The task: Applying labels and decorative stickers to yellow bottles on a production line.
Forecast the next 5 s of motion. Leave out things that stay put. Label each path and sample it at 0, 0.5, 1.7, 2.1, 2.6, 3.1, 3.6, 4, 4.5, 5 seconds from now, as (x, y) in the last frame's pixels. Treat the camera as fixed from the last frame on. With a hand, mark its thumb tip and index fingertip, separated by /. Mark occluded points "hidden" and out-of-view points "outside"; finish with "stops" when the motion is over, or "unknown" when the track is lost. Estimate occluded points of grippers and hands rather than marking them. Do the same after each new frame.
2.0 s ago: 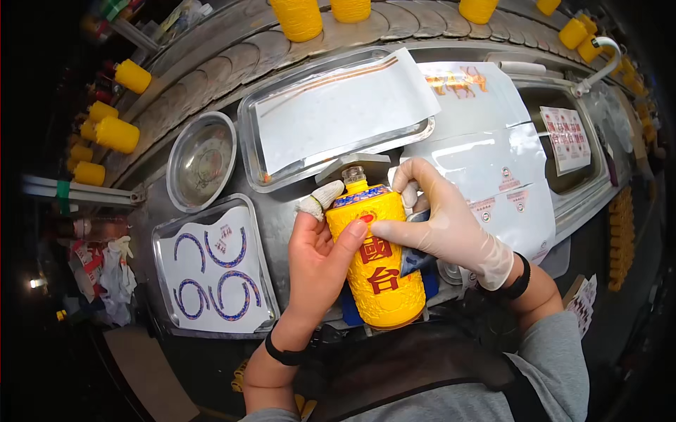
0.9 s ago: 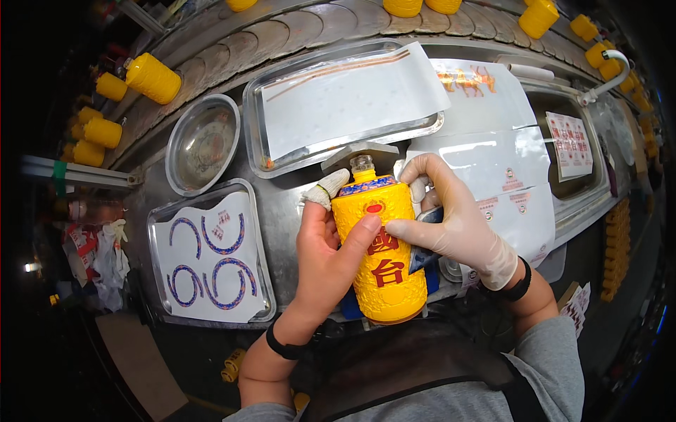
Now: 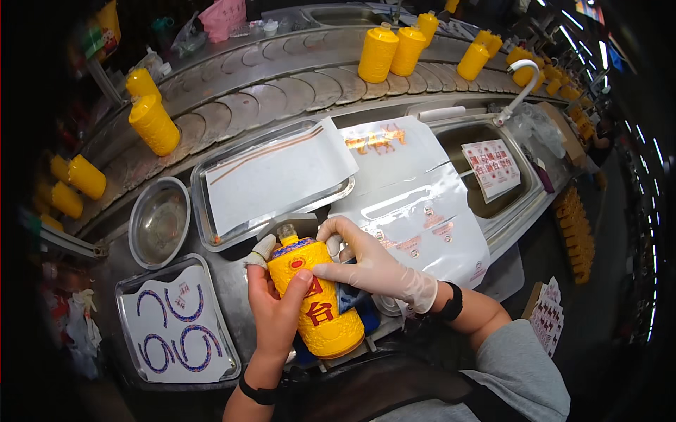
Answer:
left hand: (306, 271)/(276, 240) (305, 268)/(272, 234) (316, 309)/(315, 285) (306, 319)/(304, 294) (304, 312)/(292, 281) (311, 280)/(268, 243) (308, 268)/(277, 240) (310, 266)/(278, 238) (321, 282)/(276, 246) (304, 271)/(273, 244)

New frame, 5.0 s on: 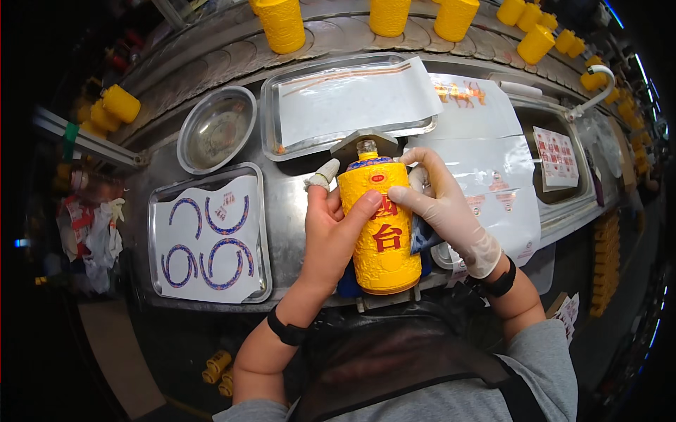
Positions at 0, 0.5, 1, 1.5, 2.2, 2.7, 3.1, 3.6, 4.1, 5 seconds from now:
yellow bottle with red characters: (380, 224) (381, 224) (379, 226) (378, 226) (383, 223) (377, 223) (394, 221) (393, 223) (390, 222) (378, 223)
dark blue scraper: (424, 234) (443, 180) (408, 178) (385, 146) (548, 185) (548, 209) (535, 245) (568, 298) (527, 299) hidden
white backing sheet with faint logos: (509, 229) (509, 229) (509, 229) (509, 229) (509, 229) (509, 229) (501, 234) (553, 256) (509, 269) hidden
left hand: (377, 195)/(344, 166) (381, 191)/(352, 163) (377, 196)/(347, 168) (375, 195)/(347, 166) (351, 194)/(335, 169) (337, 193)/(327, 174) (341, 182)/(337, 194) (336, 183)/(336, 187) (331, 183)/(335, 188) (335, 200)/(329, 184)
right hand: (392, 193)/(402, 166) (439, 157)/(425, 152) (409, 183)/(402, 153) (385, 153)/(370, 124) (548, 151)/(541, 157) (534, 180)/(536, 187) (537, 215)/(540, 212) (582, 275)/(580, 277) (537, 290)/(532, 302) (531, 158)/(537, 154)

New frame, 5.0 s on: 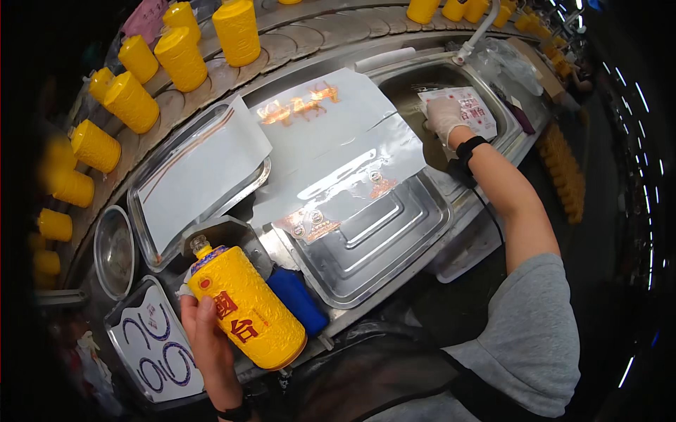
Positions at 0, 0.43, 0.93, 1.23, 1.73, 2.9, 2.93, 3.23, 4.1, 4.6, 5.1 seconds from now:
dark blue scraper: hidden hidden hidden (501, 111) (514, 194) (452, 171) (450, 171) (456, 176) (446, 225) (455, 285) (468, 205)
decal sheet with red characters: (463, 112) (467, 108) (478, 118) (491, 106) (465, 150) (382, 192) (381, 193) (387, 191) (387, 194) (385, 252) (383, 258)
left hand: (205, 298)/(203, 276) (209, 299)/(203, 273) (202, 292)/(205, 277) (177, 299)/(178, 277) (348, 352)/(307, 287) (377, 247)/(356, 221) (376, 247)/(355, 220) (371, 240)/(360, 212) (346, 260)/(338, 230) (337, 303)/(325, 263) (336, 311)/(311, 274)
right hand: (429, 122)/(435, 114) (439, 111)/(440, 109) (471, 92)/(473, 92) (499, 85)/(501, 84) (503, 139)/(505, 134) (435, 145)/(431, 142) (436, 145)/(433, 142) (437, 149)/(436, 146) (451, 189)/(450, 182) (457, 254)/(455, 252) (466, 171)/(462, 166)

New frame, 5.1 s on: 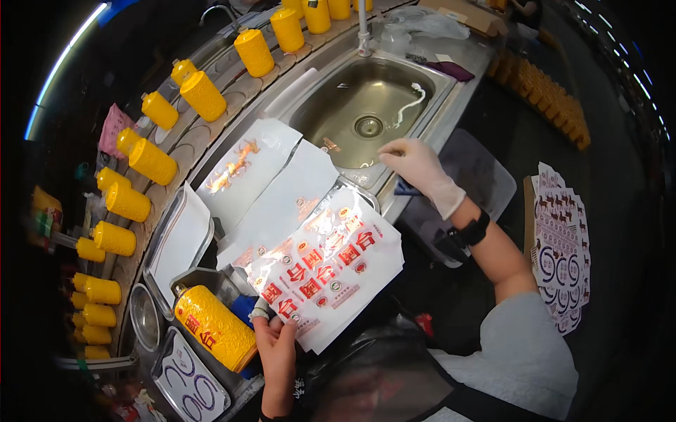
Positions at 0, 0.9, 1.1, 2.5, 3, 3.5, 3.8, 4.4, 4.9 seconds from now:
dark blue scraper: (407, 189) (478, 169) (479, 190) (456, 214) (432, 276) (427, 298) (414, 306) (412, 306) (403, 303)
decal sheet with red characters: (325, 268) (333, 274) (337, 275) (329, 274) (330, 263) stops
left hand: (293, 323)/(269, 296) (302, 336)/(289, 308) (307, 339)/(292, 311) (314, 352)/(279, 309) (307, 342)/(301, 322) (293, 318)/(287, 321) (286, 314)/(282, 314) (338, 345)/(322, 338) (337, 325)/(333, 315)
right hand: (385, 159)/(386, 154) (450, 146)/(456, 147) (466, 167)/(471, 166) (441, 178)/(444, 186) (400, 254)/(399, 255) (388, 285)/(384, 281) (380, 291)/(377, 297) (378, 301)/(372, 303) (370, 286)/(364, 293)

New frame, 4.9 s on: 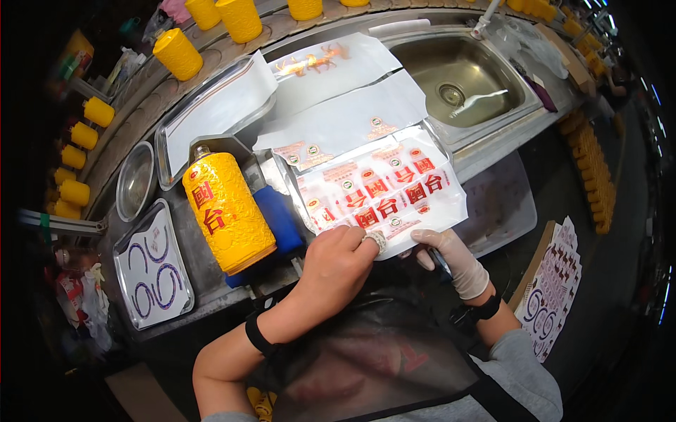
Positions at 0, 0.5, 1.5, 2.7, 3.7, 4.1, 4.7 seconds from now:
dark blue scraper: (439, 264) (481, 250) (469, 215) (439, 268) (430, 275) (429, 280) (491, 244)
decal sheet with red characters: (382, 195) (381, 195) (381, 182) (377, 193) stops
small decal scrap with round logo: hidden hidden hidden hidden (402, 243) (397, 251) (475, 209)
right hand: (416, 232)/(403, 238) (477, 198)/(450, 212) (456, 185)/(449, 186) (420, 235)/(407, 247) (411, 246)/(406, 251) (405, 251)/(400, 253) (478, 211)/(474, 218)

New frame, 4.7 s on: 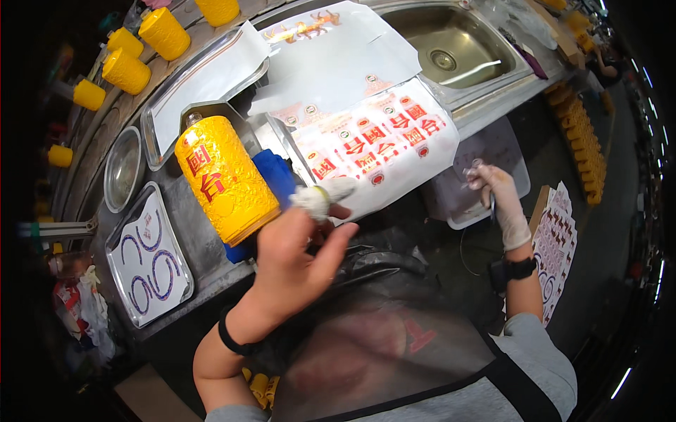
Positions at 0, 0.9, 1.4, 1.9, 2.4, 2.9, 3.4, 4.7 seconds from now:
dark blue scraper: (492, 203) (505, 194) (507, 188) (508, 192) (504, 185) (504, 191) (501, 180) (372, 162)
small decal scrap with round logo: (474, 169) (502, 157) hidden hidden hidden hidden hidden hidden
left hand: (345, 229)/(344, 196) (216, 241)/(204, 221) (197, 240)/(188, 223) (193, 242)/(186, 225) (193, 244)/(186, 229) (193, 244)/(187, 229) (192, 241)/(185, 225) (238, 230)/(204, 196)
right hand: (478, 170)/(474, 178) (500, 167)/(504, 164) (509, 161)/(507, 167) (511, 163)/(502, 163) (504, 151)/(497, 144) (501, 164)/(506, 161) (507, 145)/(500, 143) (328, 128)/(327, 121)

